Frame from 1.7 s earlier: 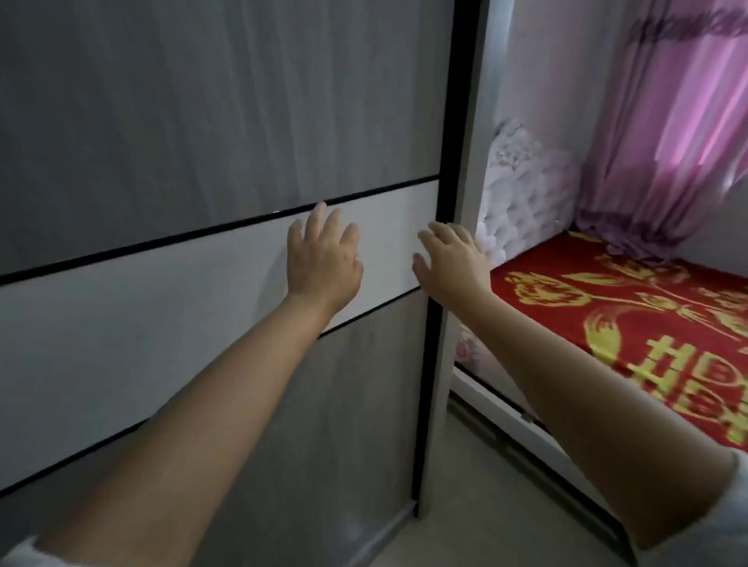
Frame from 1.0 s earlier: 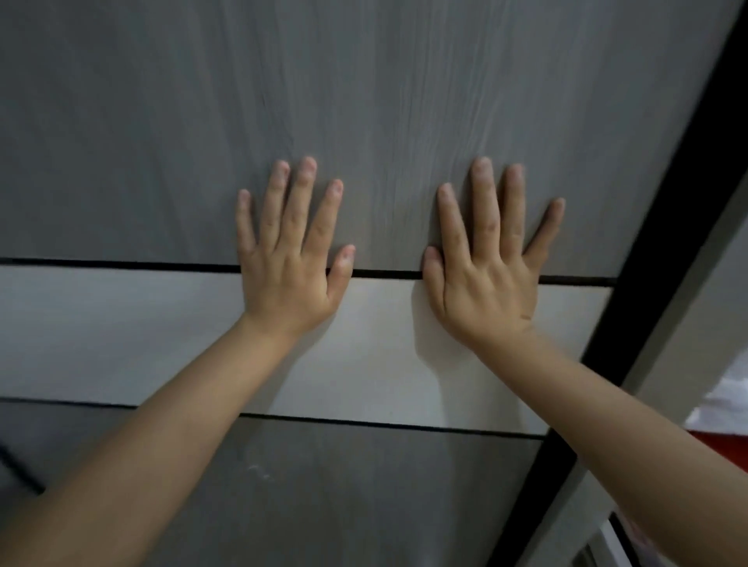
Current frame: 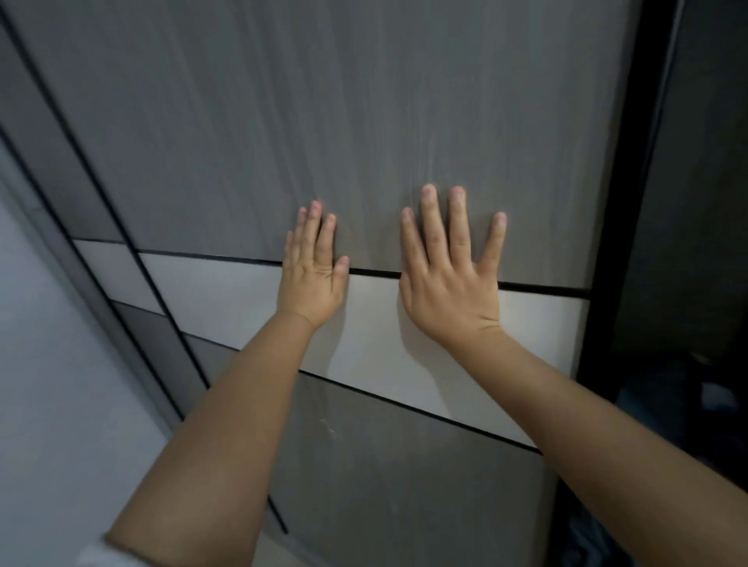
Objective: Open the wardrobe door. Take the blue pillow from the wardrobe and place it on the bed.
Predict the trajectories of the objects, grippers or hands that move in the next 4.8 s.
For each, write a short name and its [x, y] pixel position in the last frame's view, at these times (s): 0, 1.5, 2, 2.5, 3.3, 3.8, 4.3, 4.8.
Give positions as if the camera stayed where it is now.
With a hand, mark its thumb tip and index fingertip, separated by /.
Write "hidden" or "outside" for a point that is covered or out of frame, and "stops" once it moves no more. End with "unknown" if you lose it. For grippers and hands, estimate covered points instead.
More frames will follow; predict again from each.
gray sliding wardrobe door with white stripe: [356, 321] [158, 291] [186, 288] hidden hidden hidden hidden hidden
blue pillow: [666, 415] [666, 415] [666, 415] [666, 415] [608, 474] [567, 523] outside hidden
left hand: [342, 256]/[325, 216] [142, 240]/[145, 213] [231, 324]/[238, 320] [527, 413]/[540, 400] [640, 458]/[636, 464] [621, 489]/[595, 499] unknown
right hand: [420, 256]/[421, 200] [168, 244]/[176, 217] [253, 366]/[269, 351] [596, 467]/[618, 458] [631, 526]/[645, 520] outside unknown

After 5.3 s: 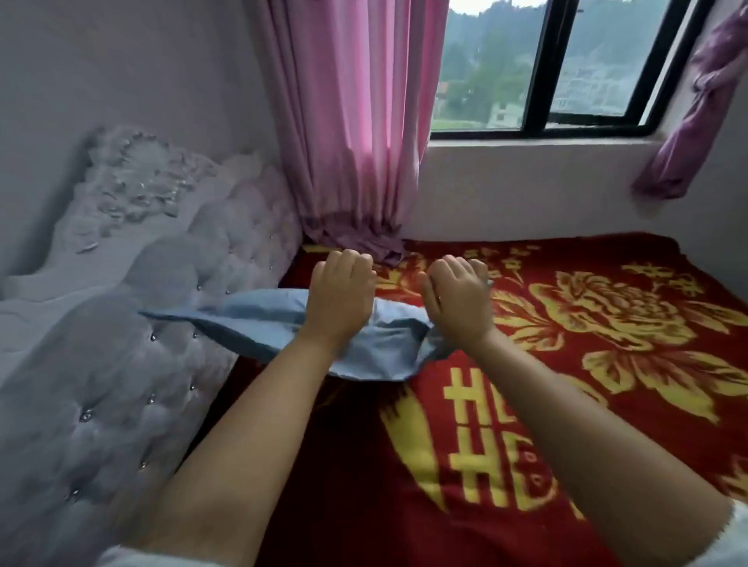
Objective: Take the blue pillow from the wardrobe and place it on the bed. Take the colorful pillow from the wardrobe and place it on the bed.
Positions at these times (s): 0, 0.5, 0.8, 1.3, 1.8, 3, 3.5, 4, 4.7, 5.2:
blue pillow: [356, 339] [327, 439] [332, 448] [333, 439] [327, 356] [329, 280] stops
left hand: [364, 277]/[360, 280] [275, 381]/[274, 372] [264, 432]/[243, 423] [252, 417]/[248, 430] [246, 280]/[245, 292] [280, 298]/[279, 300] [181, 410]/[170, 409] unknown
right hand: [423, 269]/[433, 286] [341, 386]/[358, 386] [328, 452]/[371, 456] [347, 426]/[352, 445] [350, 274]/[344, 291] [313, 292]/[318, 293] [238, 352]/[229, 343] unknown

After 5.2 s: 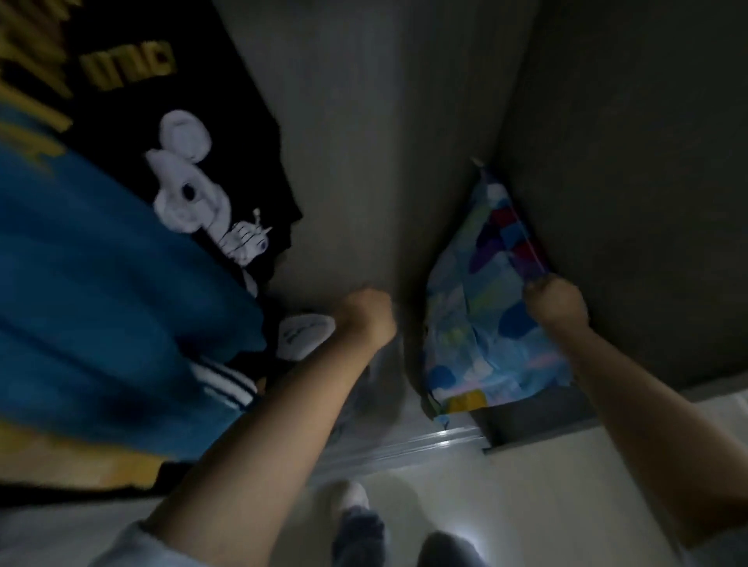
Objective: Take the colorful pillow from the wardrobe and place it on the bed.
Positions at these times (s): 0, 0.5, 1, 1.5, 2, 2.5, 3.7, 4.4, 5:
colorful feather-pattern pillow: [491, 310] [488, 295] [461, 335] outside outside outside outside outside outside
left hand: [384, 308]/[377, 297] [469, 278]/[476, 269] [458, 301]/[460, 302] outside outside unknown
right hand: [532, 284]/[534, 295] [528, 318]/[543, 322] [464, 378]/[471, 377] outside unknown

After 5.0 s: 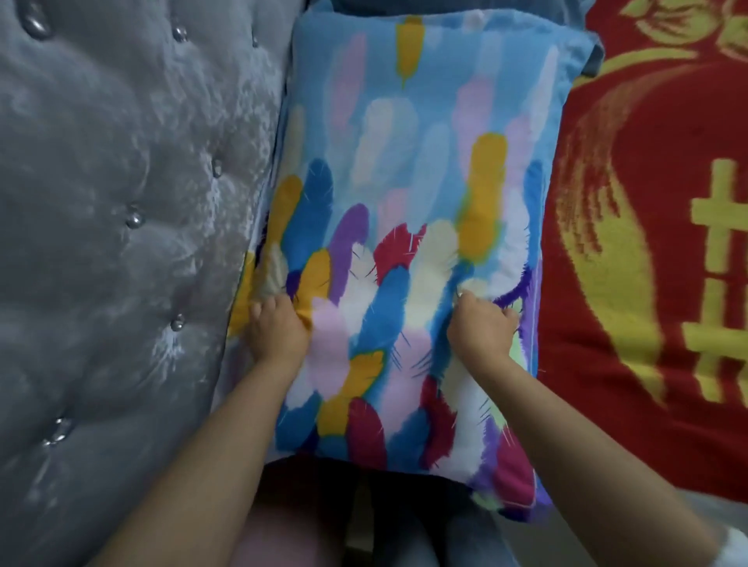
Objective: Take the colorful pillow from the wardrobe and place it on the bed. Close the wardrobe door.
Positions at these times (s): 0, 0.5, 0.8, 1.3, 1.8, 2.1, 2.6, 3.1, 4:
colorful feather-pattern pillow: [403, 257] [423, 281] stops
left hand: [283, 312]/[277, 307] [343, 409]/[334, 373] outside unknown
right hand: [473, 319]/[464, 311] [429, 345]/[410, 302] outside unknown

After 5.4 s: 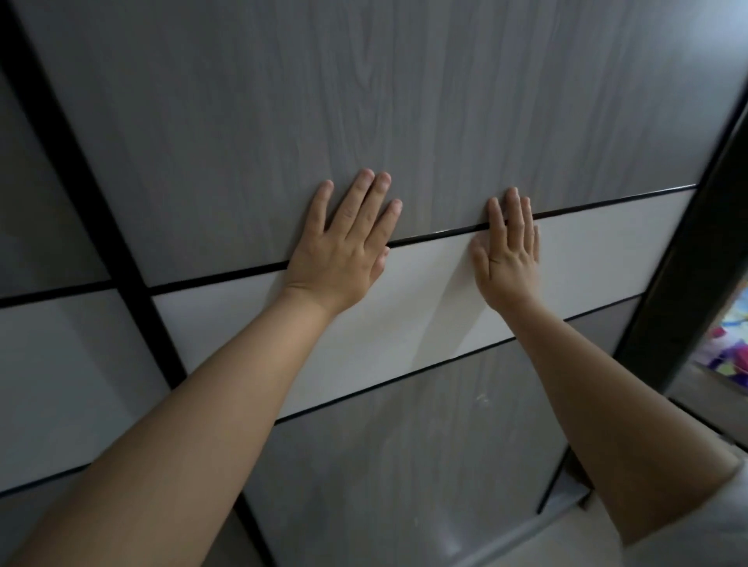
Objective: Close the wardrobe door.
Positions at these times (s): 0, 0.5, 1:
gray sliding wardrobe door with white stripe: [438, 298] [533, 272] [528, 268]
left hand: [385, 247]/[388, 204] [554, 214]/[550, 176] [558, 206]/[563, 164]
right hand: [475, 244]/[491, 198] [603, 212]/[616, 181] [621, 210]/[624, 180]

